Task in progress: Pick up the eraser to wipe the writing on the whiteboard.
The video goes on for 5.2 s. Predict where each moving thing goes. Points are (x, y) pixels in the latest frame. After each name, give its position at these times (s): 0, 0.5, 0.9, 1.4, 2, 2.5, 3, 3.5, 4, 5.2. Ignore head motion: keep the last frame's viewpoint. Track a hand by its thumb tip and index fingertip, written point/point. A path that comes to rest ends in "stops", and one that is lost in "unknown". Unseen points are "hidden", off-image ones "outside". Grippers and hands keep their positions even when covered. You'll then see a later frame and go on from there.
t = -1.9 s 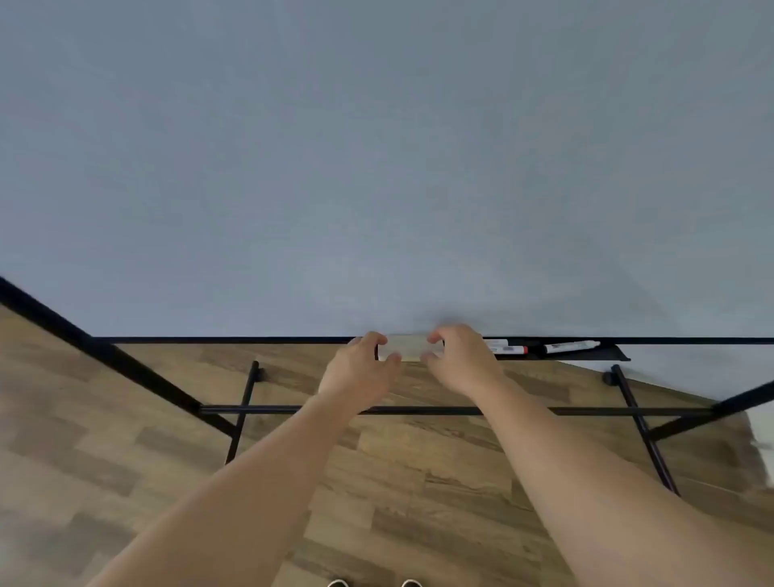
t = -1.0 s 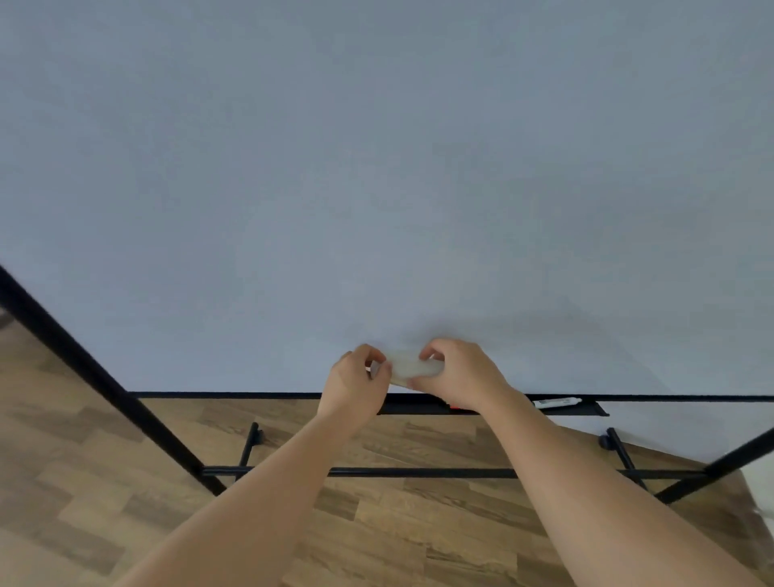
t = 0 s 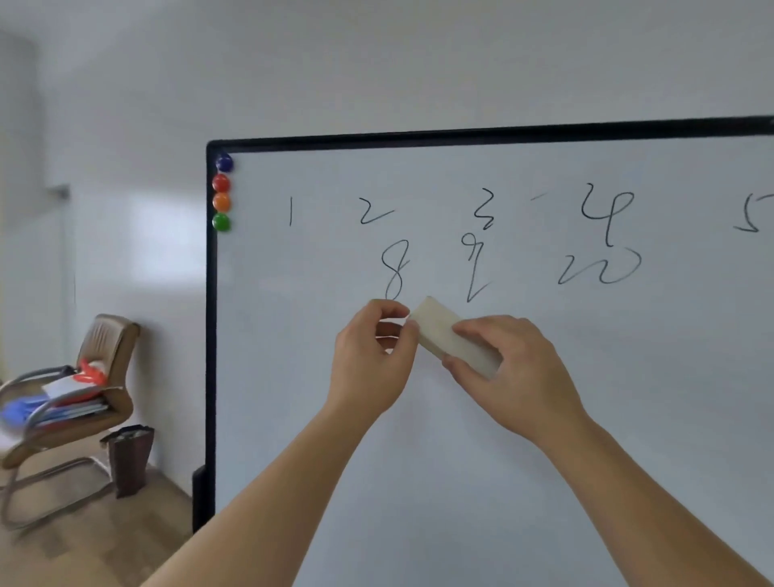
beige whiteboard eraser: (455, 338) (341, 224) (319, 193) (323, 196) (354, 187) (383, 206) (382, 217) (387, 249) (386, 269) (456, 280)
left hand: (411, 324)/(410, 317) (279, 198)/(286, 190) (269, 151)/(269, 125) (277, 163)/(277, 138) (283, 162)/(280, 134) (341, 161)/(340, 129) (340, 163)/(336, 133) (372, 171)/(349, 140) (395, 170)/(371, 144) (430, 175)/(413, 139)
right hand: (449, 362)/(454, 329) (336, 243)/(344, 215) (316, 210)/(320, 184) (321, 216)/(321, 191) (349, 205)/(351, 178) (383, 224)/(380, 198) (381, 235)/(381, 209) (384, 268)/(383, 240) (387, 282)/(385, 258) (457, 293)/(452, 269)

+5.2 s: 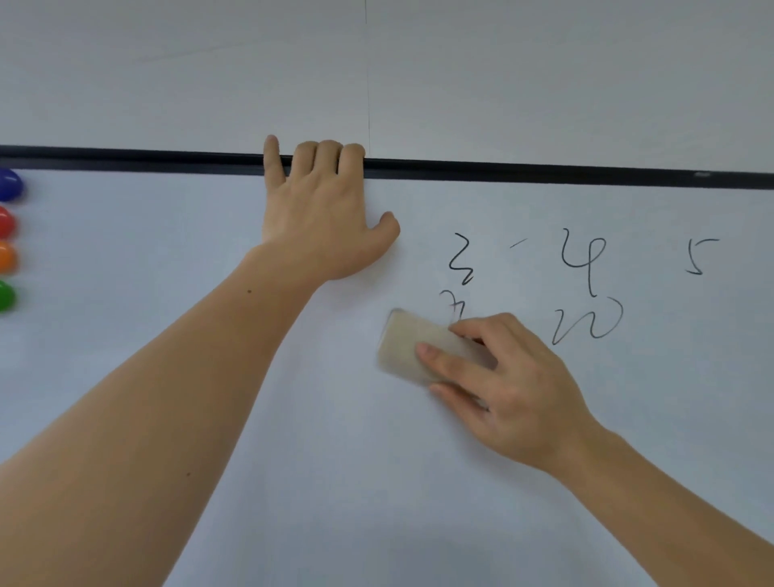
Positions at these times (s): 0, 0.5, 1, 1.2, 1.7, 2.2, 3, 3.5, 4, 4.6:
beige whiteboard eraser: (435, 355) (482, 266) (506, 253) (450, 374) (529, 257) (579, 242) (627, 233) (603, 287) (571, 354) (589, 321)
left hand: (384, 212)/(349, 165) (382, 211)/(352, 159) (386, 211)/(363, 155) (389, 213)/(362, 158) (431, 216)/(406, 155) (479, 212)/(452, 159) (489, 216)/(455, 162) (516, 220)/(483, 160) (524, 220)/(485, 167) (534, 218)/(498, 169)
right hand: (440, 372)/(428, 339) (480, 288)/(480, 253) (501, 279)/(502, 242) (454, 394)/(440, 362) (523, 283)/(525, 247) (574, 265)/(575, 230) (616, 255)/(624, 219) (603, 307)/(601, 273) (573, 372)/(567, 341) (585, 342)/(586, 307)

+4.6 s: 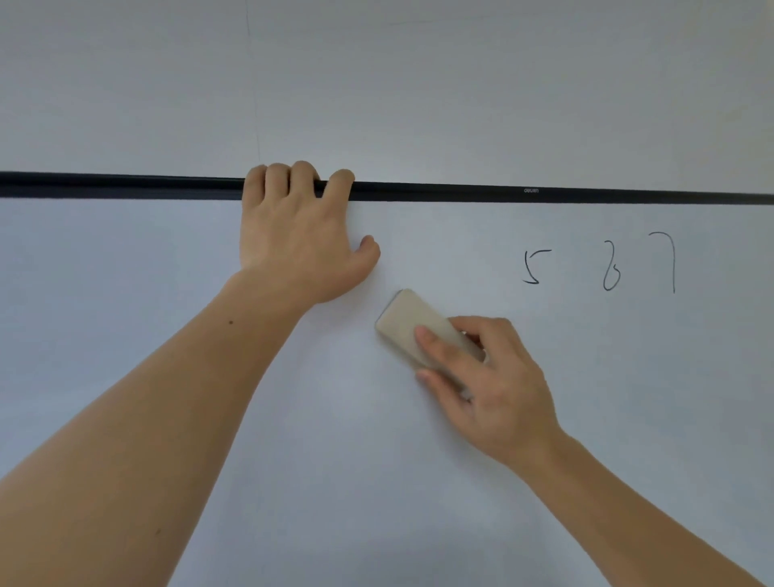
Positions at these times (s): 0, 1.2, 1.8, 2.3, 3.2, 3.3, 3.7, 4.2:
beige whiteboard eraser: (429, 340) (592, 251) (578, 315) (620, 274) (621, 273) (648, 251) (653, 272) (714, 244)
left hand: (367, 238)/(334, 187) (478, 224)/(442, 187) (536, 228)/(495, 189) (549, 228)/(501, 191) (592, 219)/(545, 195) (586, 224)/(543, 197) (590, 234)/(544, 197) (593, 236)/(544, 198)
right hand: (428, 362)/(425, 326) (585, 271)/(587, 240) (582, 330)/(573, 305) (615, 294)/(618, 264) (622, 289)/(619, 264) (645, 269)/(646, 243) (648, 294)/(651, 264) (705, 256)/(720, 233)

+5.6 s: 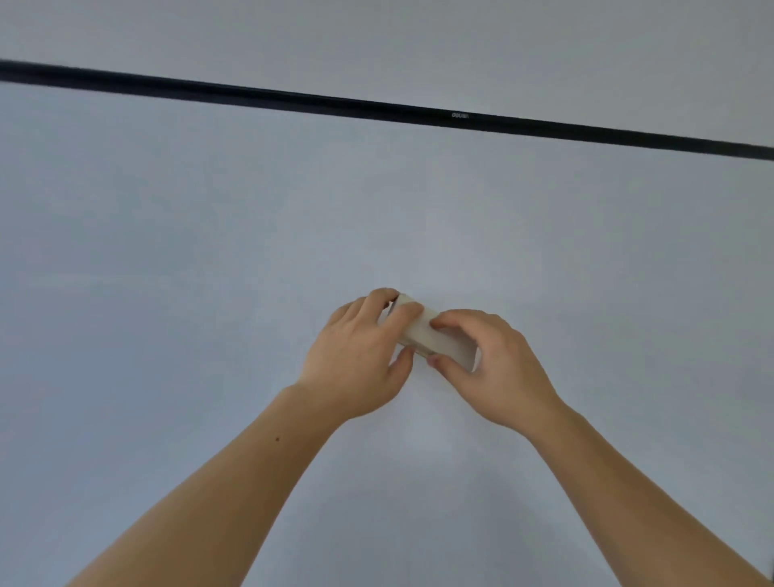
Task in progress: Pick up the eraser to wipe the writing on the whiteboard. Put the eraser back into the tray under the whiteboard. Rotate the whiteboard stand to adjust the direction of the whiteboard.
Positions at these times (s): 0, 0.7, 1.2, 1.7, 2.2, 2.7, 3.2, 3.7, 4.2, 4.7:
beige whiteboard eraser: (433, 333) (357, 480) outside outside outside outside stops
black-framed whiteboard on wheeled stand: (387, 351) (387, 351) (387, 351) (387, 351) (387, 351) (387, 351) (387, 351) (387, 351) (387, 351) outside
left hand: (405, 352)/(408, 315) (312, 520)/(309, 484) outside outside outside outside outside outside outside outside
right hand: (433, 357)/(433, 323) (354, 526)/(360, 494) outside outside outside outside outside outside outside outside

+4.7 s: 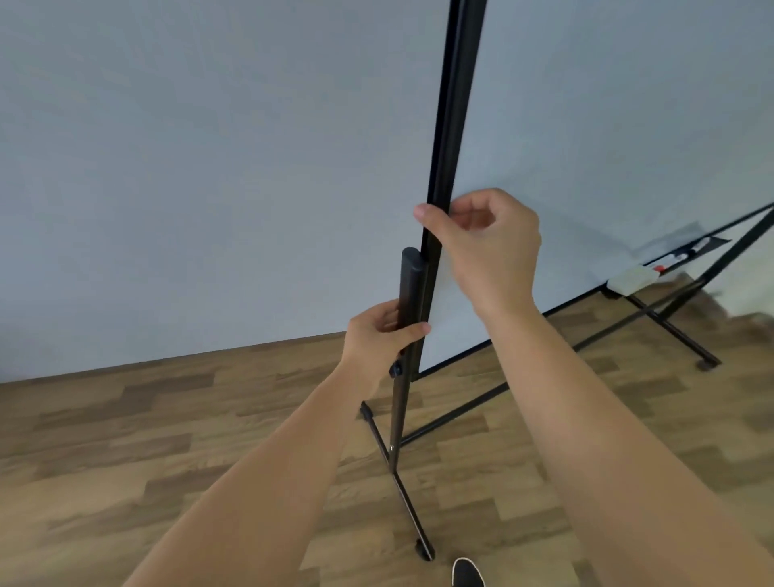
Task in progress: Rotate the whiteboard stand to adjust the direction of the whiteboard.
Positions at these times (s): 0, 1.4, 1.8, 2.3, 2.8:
black-framed whiteboard on wheeled stand: (593, 145) (410, 98) (384, 90) (378, 80) (437, 63)
left hand: (433, 332)/(417, 307) (321, 217)/(322, 204) (308, 193)/(310, 181) (305, 186)/(307, 177) (303, 175)/(299, 169)
right hand: (425, 201)/(451, 210) (294, 105)/(313, 115) (282, 88)/(299, 98) (281, 82)/(297, 93) (310, 112)/(323, 112)

